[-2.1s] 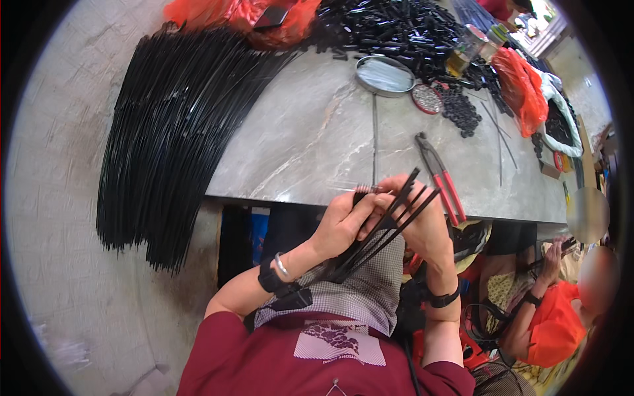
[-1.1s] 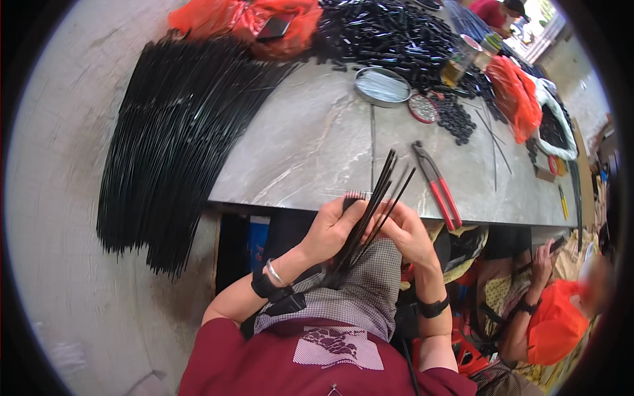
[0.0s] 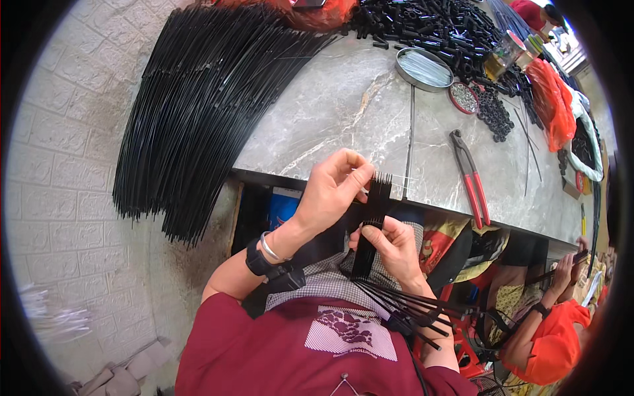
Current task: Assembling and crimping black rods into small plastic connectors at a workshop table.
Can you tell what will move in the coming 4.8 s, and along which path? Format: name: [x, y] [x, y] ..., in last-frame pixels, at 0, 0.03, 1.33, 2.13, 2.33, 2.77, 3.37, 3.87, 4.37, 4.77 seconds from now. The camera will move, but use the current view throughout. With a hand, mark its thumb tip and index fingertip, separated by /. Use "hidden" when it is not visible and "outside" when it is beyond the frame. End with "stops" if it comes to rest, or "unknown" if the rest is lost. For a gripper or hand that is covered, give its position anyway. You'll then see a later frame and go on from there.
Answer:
bundle of black rods threaded on wire: [368, 243] [367, 243] [367, 241] [372, 243] [376, 237] [383, 241] [372, 244] stops
black plastic connector: [380, 45] [380, 45] [380, 45] [380, 45] [380, 44] [378, 59] [350, 155] [358, 162] [361, 165] [362, 166]
left hand: [370, 173]/[368, 165] [369, 172]/[366, 166] [372, 198]/[373, 199] [362, 69]/[352, 66] [381, 49]/[374, 43] [374, 66]/[371, 58] [346, 153]/[355, 152] [353, 161]/[367, 166] [358, 167]/[369, 170] [360, 168]/[370, 170]
right hand: [366, 227]/[359, 226] [366, 227]/[359, 226] [365, 227]/[360, 221] [369, 229]/[365, 225] [372, 228]/[369, 223] [378, 231]/[374, 227] [369, 230]/[365, 227] stops

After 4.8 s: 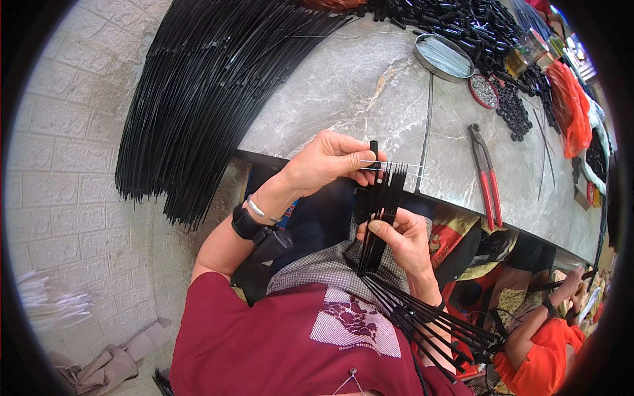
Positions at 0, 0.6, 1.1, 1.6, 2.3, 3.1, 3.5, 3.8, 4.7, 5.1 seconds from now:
bundle of black rods threaded on wire: [375, 240] [373, 240] [371, 242] [367, 244] [366, 248] [366, 248] [378, 239] [384, 247] [410, 213] [401, 205]
black plastic connector: [374, 154] [373, 157] [373, 160] [369, 162] [371, 171] [368, 171] [384, 197] [401, 225] [427, 180] [435, 164]
left hand: [372, 156]/[383, 159] [372, 172]/[384, 162] [369, 177]/[382, 164] [365, 178]/[374, 160] [363, 186]/[373, 170] [359, 185]/[372, 171] [365, 195]/[381, 181] [381, 219]/[401, 209] [428, 182]/[440, 147] [414, 211]/[423, 145]
right hand: [373, 223]/[369, 219] [369, 224]/[366, 220] [367, 226]/[363, 223] [361, 230]/[358, 227] [373, 212]/[367, 205] [371, 211]/[366, 208] [374, 223]/[360, 205] [381, 244]/[365, 221] [412, 215]/[407, 200] [411, 196]/[405, 169]

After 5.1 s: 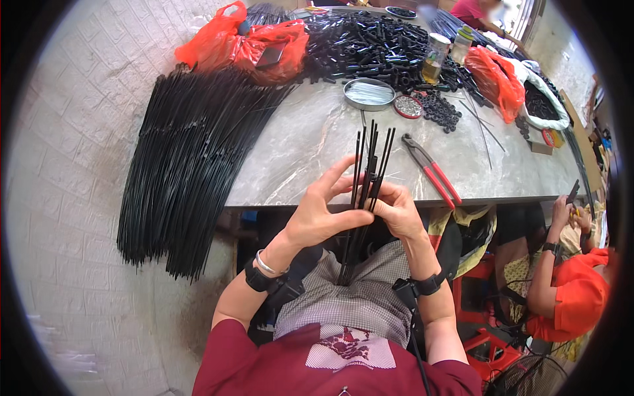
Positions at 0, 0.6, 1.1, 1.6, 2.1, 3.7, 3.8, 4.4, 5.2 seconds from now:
bundle of black rods threaded on wire: [359, 210] [340, 231] [341, 224] [335, 226] [334, 234] [307, 233] [306, 233] [308, 232] [316, 230]
black plastic connector: [371, 168] [356, 192] [349, 185] [337, 188] hidden [298, 194] [298, 193] [303, 191] [313, 185]
left hand: [365, 205]/[358, 159] [340, 197]/[351, 180] [340, 196]/[346, 179] [339, 211]/[345, 187] [330, 223]/[336, 203] [308, 216]/[308, 199] [308, 215]/[309, 198] [311, 213]/[314, 187] [318, 206]/[320, 182]
right hand: [366, 202]/[356, 186] [346, 228]/[344, 207] [344, 226]/[338, 198] [336, 224]/[333, 204] [334, 233]/[331, 223] [311, 224]/[312, 214] [312, 224]/[314, 213] [314, 221]/[314, 216] [324, 216]/[323, 210]

